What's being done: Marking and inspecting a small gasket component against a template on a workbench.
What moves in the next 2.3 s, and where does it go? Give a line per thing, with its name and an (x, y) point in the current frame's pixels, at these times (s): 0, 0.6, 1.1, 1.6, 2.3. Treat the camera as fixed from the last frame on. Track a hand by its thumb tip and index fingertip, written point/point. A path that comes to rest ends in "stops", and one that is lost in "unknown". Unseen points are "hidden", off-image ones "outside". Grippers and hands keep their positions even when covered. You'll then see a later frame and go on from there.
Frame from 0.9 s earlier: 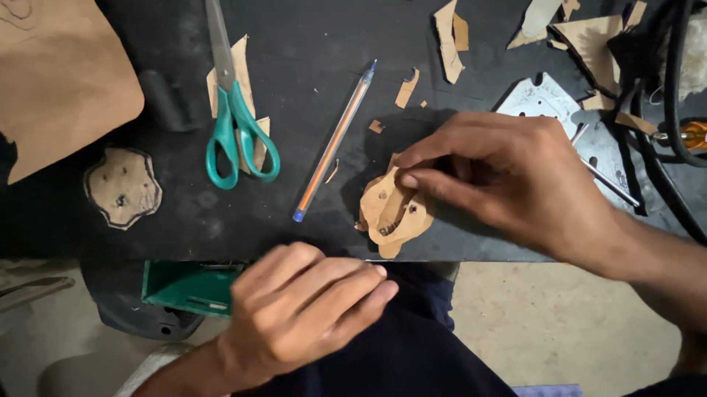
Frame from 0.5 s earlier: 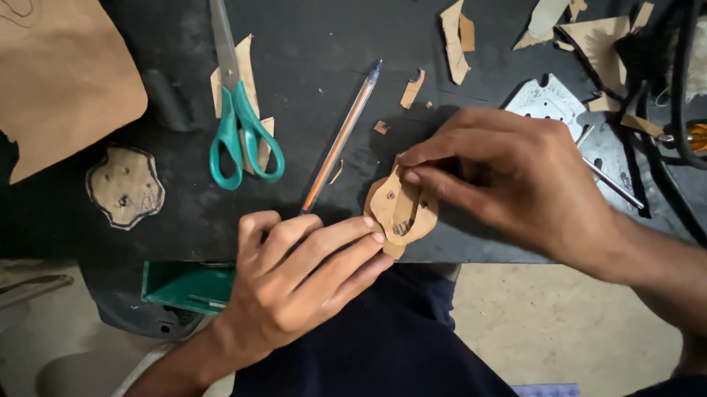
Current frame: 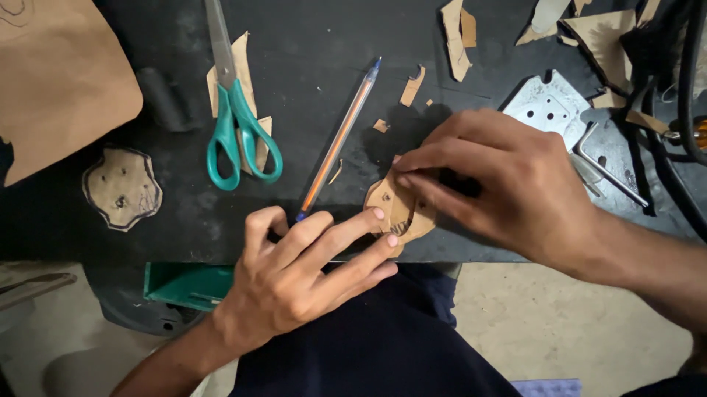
left hand: (401, 261)/(394, 235) (398, 264)/(396, 233) (388, 256)/(391, 214) (409, 249)/(379, 196) (393, 224)/(388, 205)
right hand: (408, 185)/(401, 162) (415, 268)/(415, 218) (420, 265)/(411, 233) (416, 260)/(413, 238) (420, 272)/(425, 229)

